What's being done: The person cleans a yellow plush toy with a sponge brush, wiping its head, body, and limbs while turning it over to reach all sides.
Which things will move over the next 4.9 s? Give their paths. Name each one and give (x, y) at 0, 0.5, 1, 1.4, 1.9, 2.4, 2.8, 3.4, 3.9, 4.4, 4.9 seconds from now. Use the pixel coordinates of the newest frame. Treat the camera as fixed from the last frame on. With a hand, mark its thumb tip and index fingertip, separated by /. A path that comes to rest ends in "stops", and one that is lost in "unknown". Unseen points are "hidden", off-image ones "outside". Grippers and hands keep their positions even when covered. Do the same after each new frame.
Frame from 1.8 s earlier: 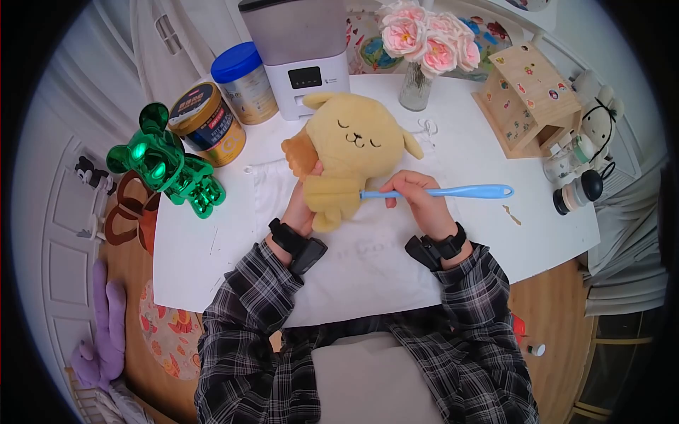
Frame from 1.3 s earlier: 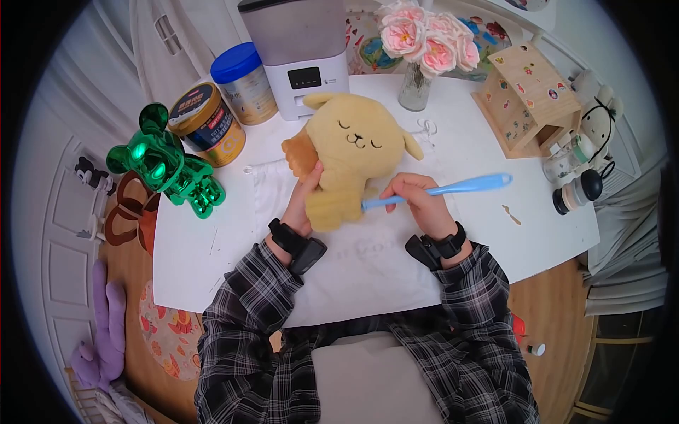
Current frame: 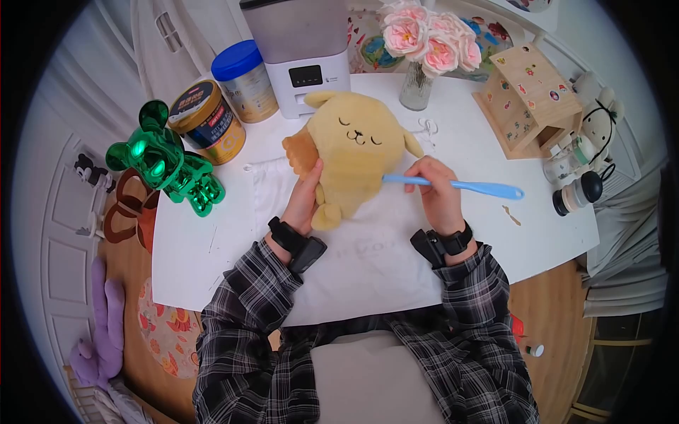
sponge brush with blue handle: (418, 180) (411, 183) (423, 161) (426, 170) (393, 202) (406, 178) (430, 163) (423, 169) (424, 170) (411, 184) (403, 192)
right hand: (426, 165)/(408, 177) (417, 166)/(401, 180) (438, 153)/(419, 157) (438, 157)/(422, 166) (390, 187)/(378, 201) (413, 165)/(399, 174) (445, 154)/(429, 159) (432, 159)/(415, 166) (434, 160)/(416, 168) (417, 168)/(401, 180) (408, 175)/(395, 189)

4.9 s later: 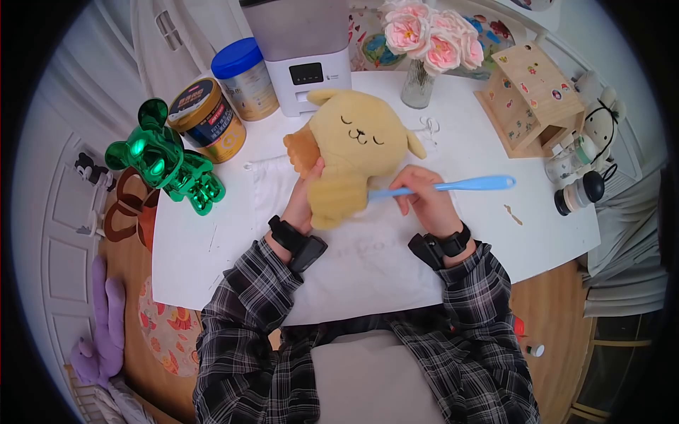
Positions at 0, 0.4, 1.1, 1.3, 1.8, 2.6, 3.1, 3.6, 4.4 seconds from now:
sponge brush with blue handle: (404, 192) (399, 192) (408, 191) (416, 174) (415, 175) (409, 192) (416, 180) (415, 178) (410, 186)
right hand: (409, 174)/(396, 188) (403, 174)/(391, 190) (412, 175)/(398, 189) (424, 163)/(409, 171) (424, 162)/(409, 170) (411, 175)/(398, 188) (424, 165)/(408, 175) (424, 164)/(408, 176) (416, 171)/(401, 183)

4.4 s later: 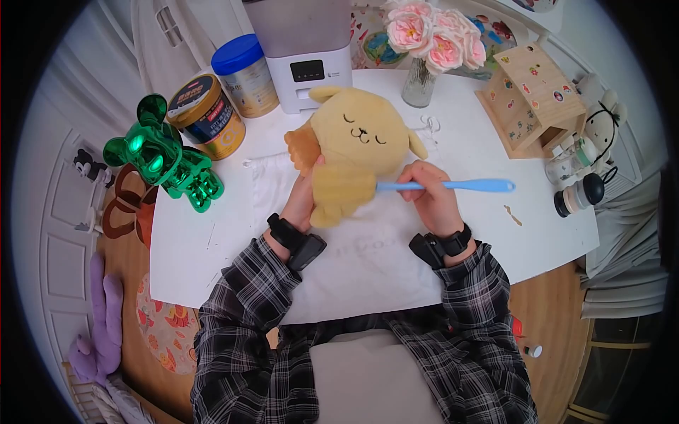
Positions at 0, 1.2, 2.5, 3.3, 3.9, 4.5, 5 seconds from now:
yellow plush dog toy: (351, 154) (352, 155) (337, 144) (348, 160) (352, 157) (346, 156) (353, 158)
sponge brush with blue handle: (411, 185) (400, 194) (409, 202) (421, 194) (406, 188) (413, 180) (393, 207)
right hand: (417, 170)/(401, 182) (399, 180)/(387, 190) (391, 197)/(389, 192) (412, 187)/(402, 197) (403, 189)/(396, 193) (410, 178)/(400, 181) (378, 213)/(375, 213)

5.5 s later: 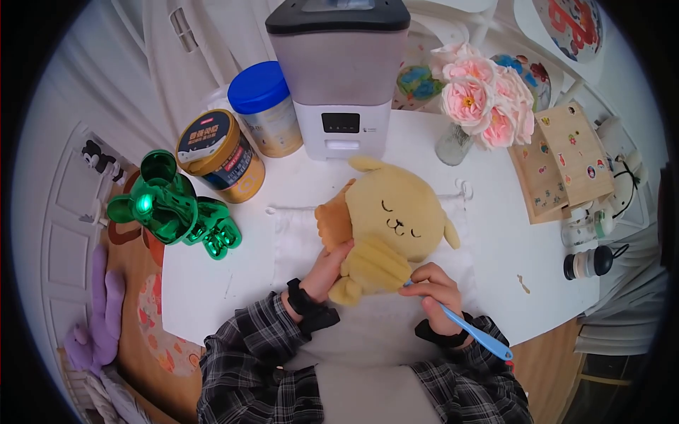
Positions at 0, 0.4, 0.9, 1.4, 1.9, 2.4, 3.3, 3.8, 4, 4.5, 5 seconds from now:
right hand: (423, 299)/(405, 291) (415, 301)/(404, 312) (411, 296)/(399, 296) (419, 291)/(406, 292) (418, 291)/(407, 289) (419, 290)/(407, 290) (427, 292)/(416, 289) (422, 294)/(410, 292) (414, 298)/(402, 296) (421, 290)/(411, 284) (424, 290)/(416, 285)

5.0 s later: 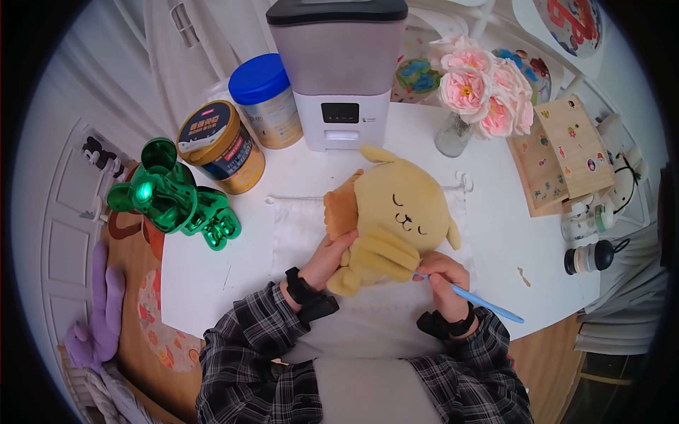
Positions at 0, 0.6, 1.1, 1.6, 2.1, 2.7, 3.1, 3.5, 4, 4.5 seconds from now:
yellow plush dog toy: (386, 220) (387, 220) (386, 220) (388, 223) (394, 217) (382, 227) (384, 229) (384, 241) (382, 237) (391, 231)
sponge brush with blue handle: (432, 279) (433, 278) (445, 281) (424, 299) (433, 293) (450, 253) (426, 290) (444, 263) (453, 256) (444, 273)
left hand: (355, 232)/(365, 224) (355, 233)/(365, 223) (354, 231)/(364, 224) (355, 234)/(364, 226) (352, 240)/(373, 203) (355, 266)/(357, 244) (359, 265)/(356, 244) (369, 264)/(367, 246) (366, 264)/(362, 254) (371, 252)/(358, 248)
right hand: (424, 279)/(416, 273) (426, 277)/(414, 273) (445, 278)/(438, 275) (414, 294)/(409, 291) (419, 287)/(415, 284) (440, 252)/(437, 239) (421, 280)/(411, 277) (433, 256)/(428, 247) (447, 252)/(439, 237) (430, 262)/(416, 257)

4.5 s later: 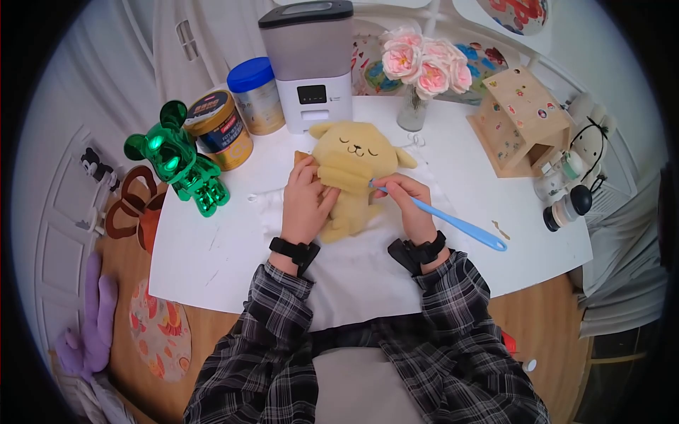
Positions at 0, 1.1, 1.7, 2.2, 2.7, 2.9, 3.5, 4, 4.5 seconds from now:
sponge brush with blue handle: (403, 196) (413, 190) (398, 192) (397, 197) (395, 199) (404, 194) (415, 197) (422, 193) (427, 190)
left hand: (338, 188)/(327, 188) (347, 207)/(345, 179) (339, 210)/(339, 185) (338, 211)/(335, 188) (339, 209)/(337, 183) (340, 209)/(337, 184) (338, 211)/(338, 186) (339, 211)/(331, 193) (342, 208)/(330, 193)
right hand: (388, 185)/(375, 183) (412, 173)/(395, 184) (393, 179)/(385, 192) (392, 182)/(384, 195) (382, 189)/(376, 199) (397, 179)/(388, 186) (412, 183)/(401, 182) (420, 181)/(409, 178) (428, 177)/(417, 175)

